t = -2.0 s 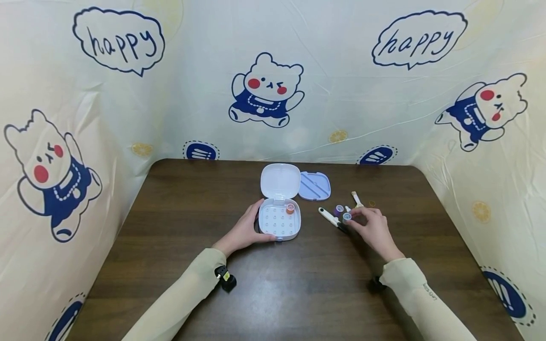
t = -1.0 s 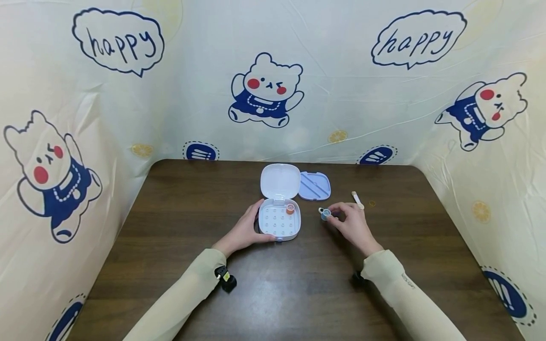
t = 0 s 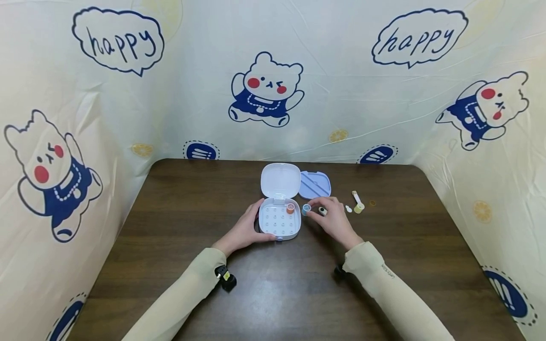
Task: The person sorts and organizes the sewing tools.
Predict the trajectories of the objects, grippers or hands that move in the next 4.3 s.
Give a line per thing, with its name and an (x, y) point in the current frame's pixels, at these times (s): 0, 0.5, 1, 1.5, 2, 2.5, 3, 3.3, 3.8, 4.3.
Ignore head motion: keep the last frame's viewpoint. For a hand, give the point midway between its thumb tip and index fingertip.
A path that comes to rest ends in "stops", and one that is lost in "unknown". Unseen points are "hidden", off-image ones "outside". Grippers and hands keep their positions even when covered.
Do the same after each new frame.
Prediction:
blue thread spool: (306, 209) (298, 207) (292, 205) (286, 206) (283, 205) stops
right hand: (300, 210) (292, 208) (284, 206) (279, 205) (277, 206) (276, 207) (277, 207) stops

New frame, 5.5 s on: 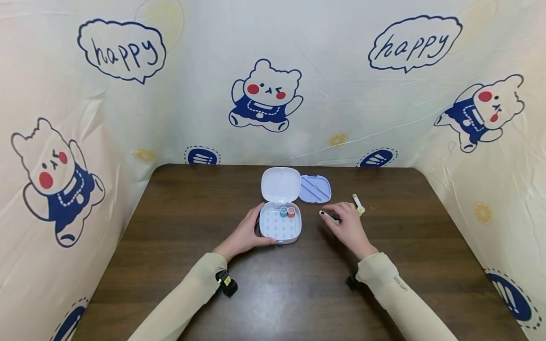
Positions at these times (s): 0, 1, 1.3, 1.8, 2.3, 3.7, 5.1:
purple thread spool: hidden (340, 213) (339, 214) (340, 213) (339, 213) (329, 210) (299, 207)
right hand: (315, 213) (335, 215) (336, 214) (335, 213) (333, 214) (323, 210) (293, 207)

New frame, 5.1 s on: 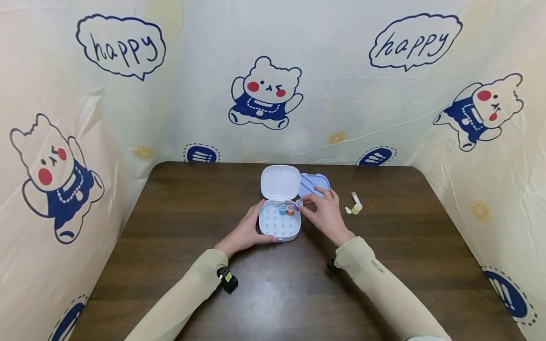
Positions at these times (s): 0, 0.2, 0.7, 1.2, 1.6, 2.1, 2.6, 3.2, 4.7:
purple thread spool: (299, 205) (294, 206) (286, 208) (281, 208) (277, 207) stops
right hand: (292, 206) (288, 207) (279, 209) (274, 209) (270, 207) (268, 208) (268, 208) (269, 208) (276, 209)

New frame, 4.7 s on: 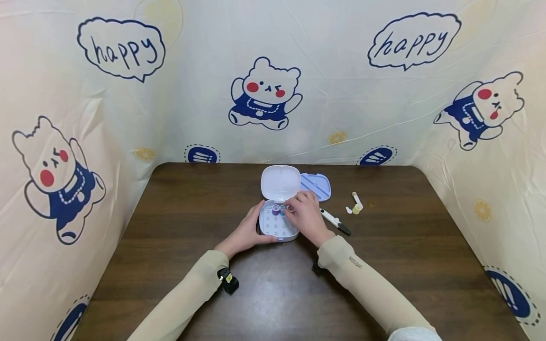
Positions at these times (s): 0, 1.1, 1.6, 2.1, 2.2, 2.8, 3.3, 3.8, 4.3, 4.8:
right hand: (277, 209) (298, 212) (311, 213) (326, 213) (328, 213) (344, 209) (351, 208) stops

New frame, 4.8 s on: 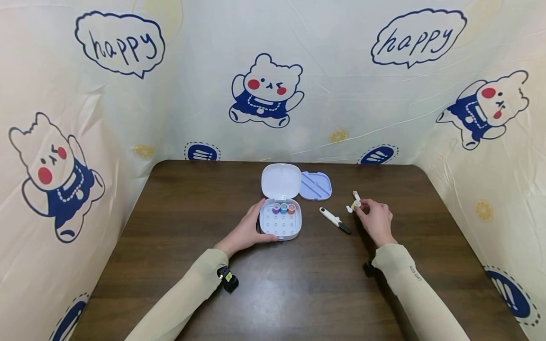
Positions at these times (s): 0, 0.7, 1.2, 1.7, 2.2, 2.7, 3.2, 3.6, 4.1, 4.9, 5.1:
yellow thread spool: (356, 206) (354, 207) (355, 209) (350, 211) (338, 213) (329, 213) (321, 211) (315, 211) (307, 210) (295, 206) (293, 206)
right hand: (351, 206) (350, 208) (350, 209) (345, 211) (332, 214) (324, 213) (315, 212) (308, 211) (300, 210) (289, 207) (286, 207)

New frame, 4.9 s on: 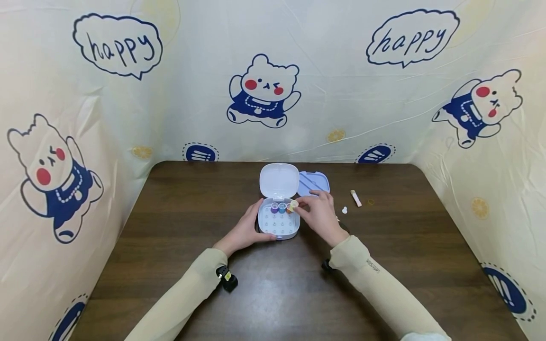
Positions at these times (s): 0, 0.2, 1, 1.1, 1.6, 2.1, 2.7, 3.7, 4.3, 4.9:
yellow thread spool: (293, 206) (291, 205) (281, 205) (279, 205) (272, 204) (268, 204) stops
right hand: (287, 207) (284, 207) (275, 206) (273, 206) (265, 205) (261, 204) (260, 205) (259, 207) (260, 207) (267, 205)

